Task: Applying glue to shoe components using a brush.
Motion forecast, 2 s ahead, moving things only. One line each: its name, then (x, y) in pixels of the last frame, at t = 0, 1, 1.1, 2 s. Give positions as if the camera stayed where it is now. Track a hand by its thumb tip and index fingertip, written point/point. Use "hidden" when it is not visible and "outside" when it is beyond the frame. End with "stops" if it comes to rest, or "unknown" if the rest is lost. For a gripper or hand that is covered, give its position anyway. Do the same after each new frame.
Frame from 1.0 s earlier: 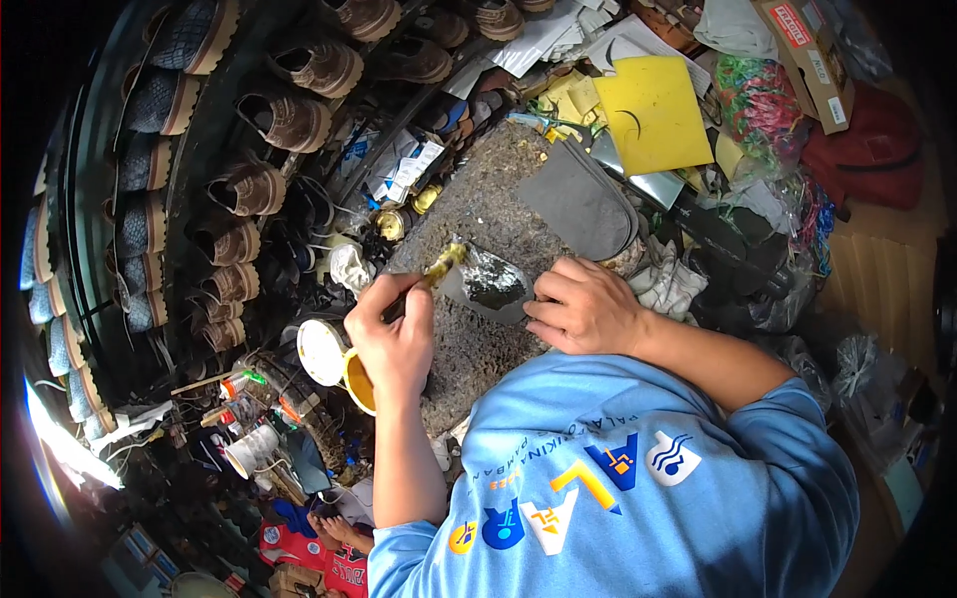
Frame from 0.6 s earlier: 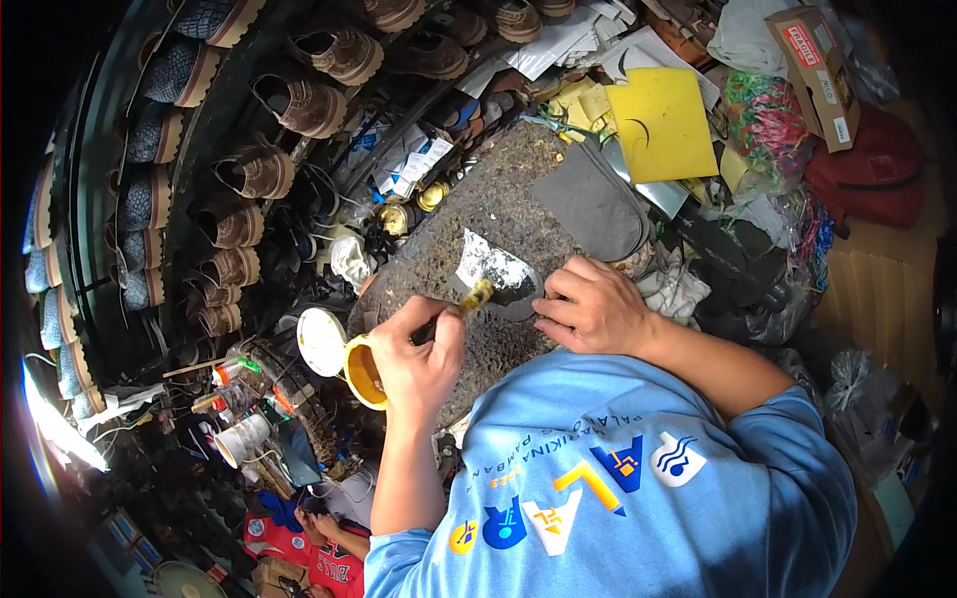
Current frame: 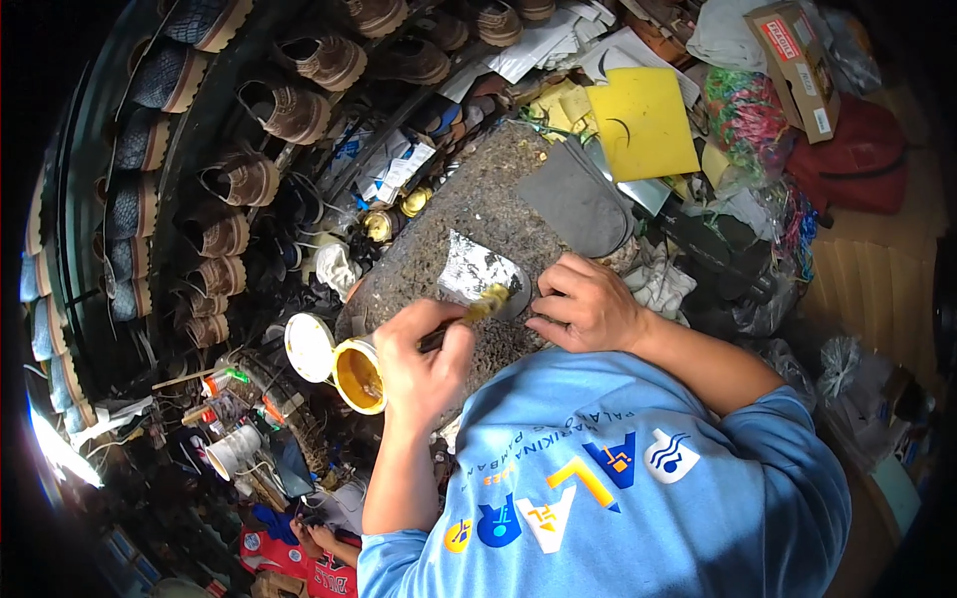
small glue brush: (470, 314) (481, 329) (459, 305) (445, 321)
left hand: (453, 319)/(460, 308) (463, 344)/(468, 332) (445, 330)/(451, 318) (433, 338)/(440, 322)
right hand: (539, 326)/(549, 313) (553, 313)/(577, 304) stops

